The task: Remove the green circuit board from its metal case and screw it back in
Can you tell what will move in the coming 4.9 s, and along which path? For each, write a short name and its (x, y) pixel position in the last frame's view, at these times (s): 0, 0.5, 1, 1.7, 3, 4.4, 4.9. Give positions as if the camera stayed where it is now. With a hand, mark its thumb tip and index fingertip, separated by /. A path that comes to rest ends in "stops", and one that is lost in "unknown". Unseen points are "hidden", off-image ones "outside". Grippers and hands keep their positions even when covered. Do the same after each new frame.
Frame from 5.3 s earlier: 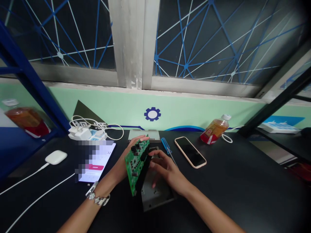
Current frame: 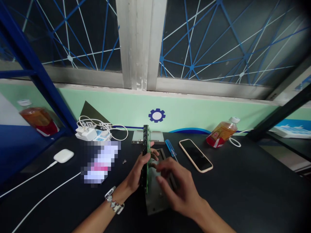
green circuit board: (147, 159) (154, 156) (149, 169) (157, 164) (160, 161) (154, 153) (154, 162)
left hand: (150, 153)/(157, 149) (144, 144)/(149, 145) (149, 151)/(154, 157) (154, 152)/(153, 152) (158, 169)/(161, 153) (144, 154)/(143, 154) (142, 150)/(145, 149)
right hand: (159, 179)/(157, 173) (162, 162)/(161, 152) (146, 219)/(151, 160) (160, 171)/(157, 151) (164, 158)/(159, 148) (166, 160)/(168, 166) (171, 158)/(166, 144)

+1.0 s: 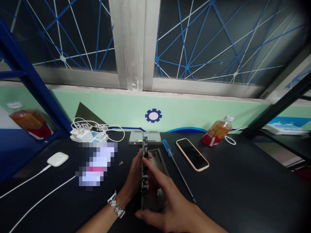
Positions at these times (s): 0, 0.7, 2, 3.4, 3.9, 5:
green circuit board: (144, 170) (152, 165) (156, 161) (150, 153) (150, 162) (146, 156)
left hand: (145, 152)/(150, 157) (150, 152)/(149, 152) (153, 170)/(157, 153) (140, 155)/(139, 155) (137, 151)/(141, 150) (151, 161)/(153, 153)
right hand: (142, 220)/(146, 161) (156, 171)/(153, 151) (160, 158)/(155, 148) (162, 160)/(164, 166) (166, 158)/(162, 144) (153, 182)/(155, 148)

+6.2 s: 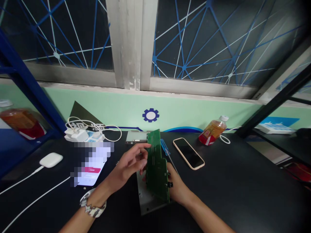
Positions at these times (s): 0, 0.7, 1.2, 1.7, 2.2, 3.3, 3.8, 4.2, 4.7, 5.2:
green circuit board: (157, 166) (145, 175) (146, 181) (145, 180) (147, 181) (149, 180) (152, 180) (148, 179) (148, 178) (143, 179)
open metal case: (151, 188) (151, 188) (151, 188) (151, 188) (151, 188) (152, 182) (153, 181) (149, 180) (150, 179) (144, 180)
left hand: (147, 160)/(151, 147) (139, 154)/(136, 148) (140, 160)/(139, 153) (139, 160)/(139, 150) (140, 164)/(142, 152) (137, 153)/(142, 154) (126, 147)/(127, 147) (118, 160)/(119, 161) (117, 161)/(120, 162) (137, 153)/(138, 155)

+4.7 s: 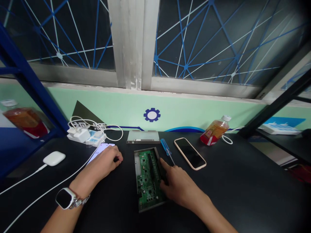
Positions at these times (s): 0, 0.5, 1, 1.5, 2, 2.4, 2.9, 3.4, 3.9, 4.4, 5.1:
blue-handled screwdriver: (169, 153) (169, 153) (172, 161) (186, 145) (186, 144) (187, 146) (174, 123) (155, 127) stops
small screw: hidden (138, 151) (145, 154) (145, 150) (145, 150) (145, 149) (145, 148) hidden hidden hidden hidden
left hand: (119, 161)/(121, 162) (138, 153)/(140, 155) (145, 154)/(145, 155) (142, 150)/(144, 150) (142, 151)/(144, 150) (142, 150)/(144, 151) (142, 149)/(144, 148) (140, 155)/(144, 151) stops
right hand: (165, 182)/(161, 158) (158, 180)/(158, 158) (172, 161)/(174, 165) (177, 145)/(174, 145) (178, 145)/(176, 145) (177, 146)/(174, 146) (164, 131)/(162, 135) (151, 134)/(152, 139) stops

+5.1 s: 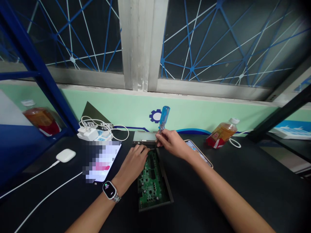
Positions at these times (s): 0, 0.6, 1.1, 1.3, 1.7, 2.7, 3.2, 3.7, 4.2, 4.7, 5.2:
left hand: (147, 154)/(151, 152) (147, 155)/(151, 152) (157, 151)/(157, 147) (161, 147)/(158, 147) (157, 146)/(160, 146) (158, 146)/(160, 145) (161, 148)/(160, 143) (159, 146)/(158, 147) (159, 146)/(161, 145) stops
right hand: (157, 136)/(158, 141) (156, 138)/(157, 142) (155, 138)/(158, 143) (155, 138)/(161, 143) (155, 139)/(153, 136) (153, 140)/(153, 136) (154, 140)/(154, 140) (153, 139)/(158, 139) (156, 139)/(154, 139) (153, 137)/(160, 140) (160, 131)/(157, 130)

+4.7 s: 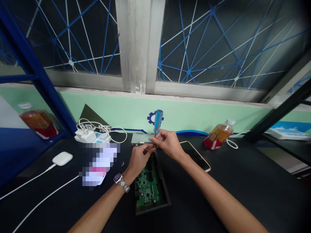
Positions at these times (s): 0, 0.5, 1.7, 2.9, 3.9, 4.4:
blue-handled screwdriver: (156, 131) (154, 130) (162, 130) (157, 130) (170, 127) (171, 126)
left hand: (156, 149)/(157, 149) (155, 148)/(158, 147) (145, 152)/(150, 153) (123, 161)/(123, 164) (140, 147)/(140, 150) (140, 147)/(140, 148)
right hand: (150, 139)/(156, 142) (156, 133)/(154, 132) (156, 132)/(167, 134) (151, 140)/(151, 143) (158, 132)/(161, 133) (159, 131)/(162, 132)

